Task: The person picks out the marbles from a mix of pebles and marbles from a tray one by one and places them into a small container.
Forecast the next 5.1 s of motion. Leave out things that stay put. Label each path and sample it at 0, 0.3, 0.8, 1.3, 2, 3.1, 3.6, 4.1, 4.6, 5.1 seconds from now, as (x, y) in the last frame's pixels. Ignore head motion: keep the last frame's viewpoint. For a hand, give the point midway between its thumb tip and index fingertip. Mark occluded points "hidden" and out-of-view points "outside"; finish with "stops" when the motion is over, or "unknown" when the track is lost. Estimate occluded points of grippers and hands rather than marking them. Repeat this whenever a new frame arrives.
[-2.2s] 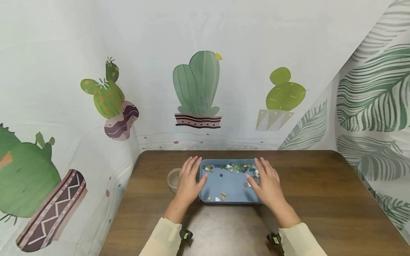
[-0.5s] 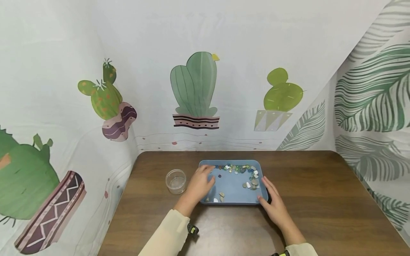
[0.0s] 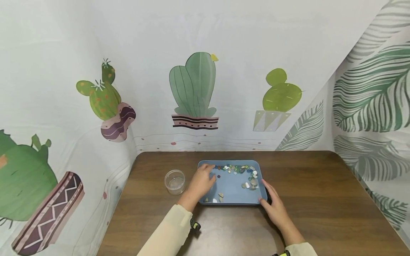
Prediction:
greenish glass marble: hidden hidden hidden hidden hidden (211, 166) (210, 165) (207, 167) (198, 170) (187, 172)
left hand: (216, 171) (216, 170) (215, 169) (216, 168) (216, 169) (215, 168) (213, 166) (211, 167) (201, 170) (189, 172)

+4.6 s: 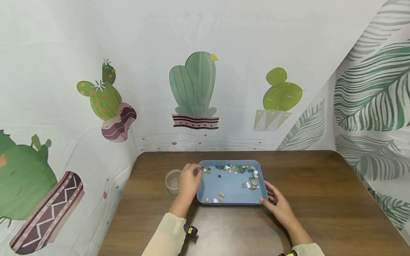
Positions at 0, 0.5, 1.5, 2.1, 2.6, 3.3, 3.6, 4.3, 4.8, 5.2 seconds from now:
greenish glass marble: (199, 170) (187, 172) (175, 175) hidden hidden hidden hidden hidden hidden hidden
left hand: (202, 169) (189, 172) (177, 175) (175, 172) (180, 173) (193, 173) (200, 174) (211, 173) (214, 171) (219, 170)

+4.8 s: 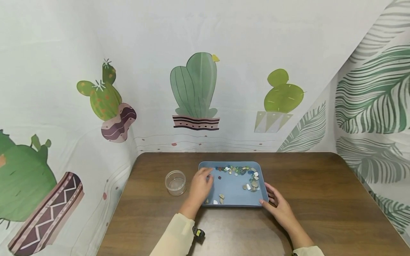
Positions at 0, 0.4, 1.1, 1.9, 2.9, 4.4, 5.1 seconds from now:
blue glass marble: (217, 169) hidden hidden hidden (216, 171) (204, 168) (188, 171)
left hand: (215, 172) (220, 172) (219, 172) (219, 172) (219, 172) (207, 169) (191, 172)

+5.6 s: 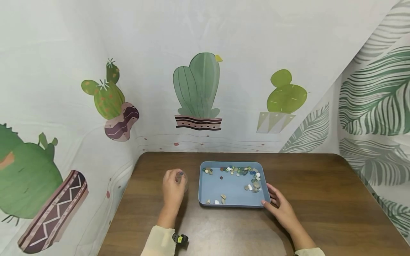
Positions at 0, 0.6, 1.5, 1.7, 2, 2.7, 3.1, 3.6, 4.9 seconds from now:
left hand: (183, 175) (180, 173) (189, 172) (192, 172) (199, 174) (217, 176) (223, 176) (227, 174) (230, 173)

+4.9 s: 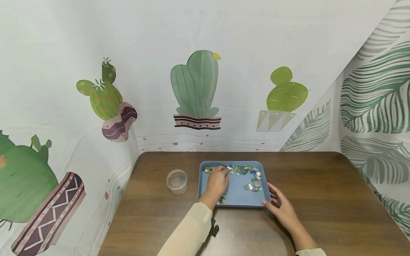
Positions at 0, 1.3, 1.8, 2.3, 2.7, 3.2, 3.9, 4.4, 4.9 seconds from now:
dark teal glass marble: (227, 170) (226, 172) (224, 172) (219, 172) (208, 173) (192, 174) (180, 175) (177, 176) hidden
left hand: (230, 173) (228, 175) (228, 174) (221, 174) (210, 174) (195, 176) (181, 177) stops

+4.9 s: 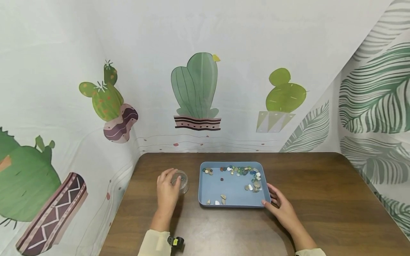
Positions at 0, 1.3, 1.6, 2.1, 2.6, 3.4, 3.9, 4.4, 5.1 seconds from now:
left hand: (180, 174) (207, 174) (215, 173) (224, 172) (229, 171) stops

